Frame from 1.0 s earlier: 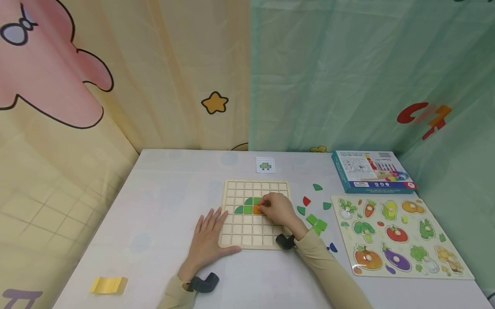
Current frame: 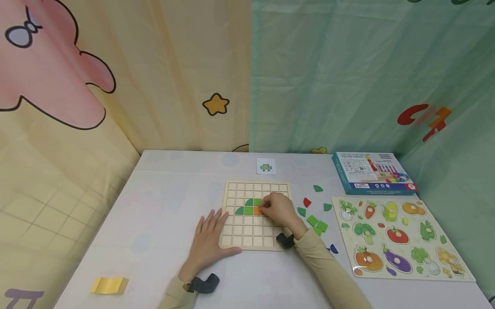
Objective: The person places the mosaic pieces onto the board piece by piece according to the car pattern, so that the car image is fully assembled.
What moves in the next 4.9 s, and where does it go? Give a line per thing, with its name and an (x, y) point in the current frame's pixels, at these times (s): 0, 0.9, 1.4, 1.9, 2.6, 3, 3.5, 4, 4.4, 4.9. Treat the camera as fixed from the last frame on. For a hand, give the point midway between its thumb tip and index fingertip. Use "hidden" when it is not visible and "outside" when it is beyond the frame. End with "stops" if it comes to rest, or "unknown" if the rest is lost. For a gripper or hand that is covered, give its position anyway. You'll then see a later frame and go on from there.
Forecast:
red quarter-circle tile: (307, 203) (307, 201) (307, 203) (309, 204) (307, 199) (293, 202) (272, 208) (266, 211) stops
right hand: (257, 211) (306, 201) (306, 204) (309, 206) (305, 202) (291, 205) (270, 211) (266, 212) stops

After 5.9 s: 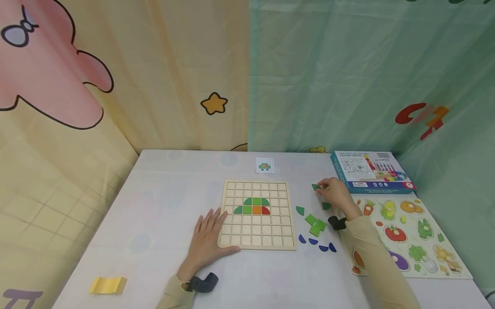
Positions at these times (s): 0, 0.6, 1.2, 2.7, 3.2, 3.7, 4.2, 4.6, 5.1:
dark green quarter-circle tile: (316, 186) (314, 189) (311, 191) (275, 210) stops
right hand: (317, 189) (314, 192) (309, 194) (274, 211) (275, 212) (277, 214) (309, 206) (310, 210) (300, 212)

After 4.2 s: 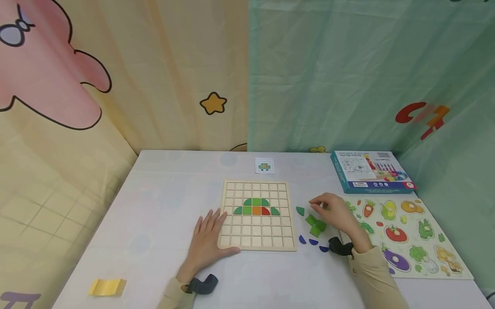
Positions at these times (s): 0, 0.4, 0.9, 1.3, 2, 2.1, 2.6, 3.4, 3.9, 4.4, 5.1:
dark green quarter-circle tile: (300, 211) (300, 211) (300, 210) (301, 210) (269, 212) (262, 213) (239, 218) stops
right hand: (309, 207) (310, 211) (300, 213) (301, 214) (270, 216) (262, 216) (238, 218) (236, 219) (236, 221) (260, 215) (309, 217)

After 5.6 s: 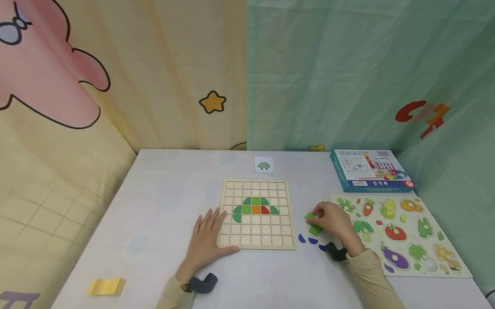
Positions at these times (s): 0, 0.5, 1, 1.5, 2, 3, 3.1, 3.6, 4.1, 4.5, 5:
light green square tile: (309, 216) (308, 215) (296, 215) (265, 219) (248, 219) stops
right hand: (310, 220) (307, 218) (293, 217) (265, 222) (248, 220) (246, 217) (247, 217) (247, 218) (286, 214) (318, 222) (322, 226)

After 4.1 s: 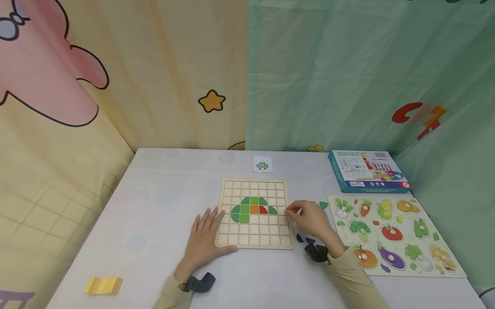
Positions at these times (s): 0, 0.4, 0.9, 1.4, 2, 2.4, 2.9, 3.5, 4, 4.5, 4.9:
light green square tile: (318, 224) (318, 224) (317, 224) (317, 222) (316, 220) (310, 217) (278, 215) (254, 218) stops
right hand: (284, 214) (316, 222) (319, 226) (317, 224) (314, 223) (306, 219) (276, 218) (254, 221) stops

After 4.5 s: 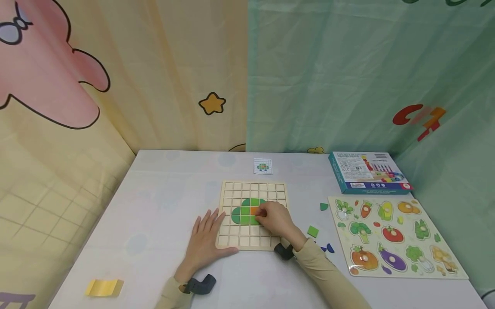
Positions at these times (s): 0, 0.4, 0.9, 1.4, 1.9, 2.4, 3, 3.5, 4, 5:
light green square tile: (312, 232) (312, 232) (312, 232) (312, 232) (313, 230) (310, 226) (300, 221) (272, 221) (264, 220) (264, 221)
right hand: (254, 219) (254, 220) (267, 222) (307, 222) (312, 234) (310, 230) (299, 223) (271, 223) (264, 221) (264, 220)

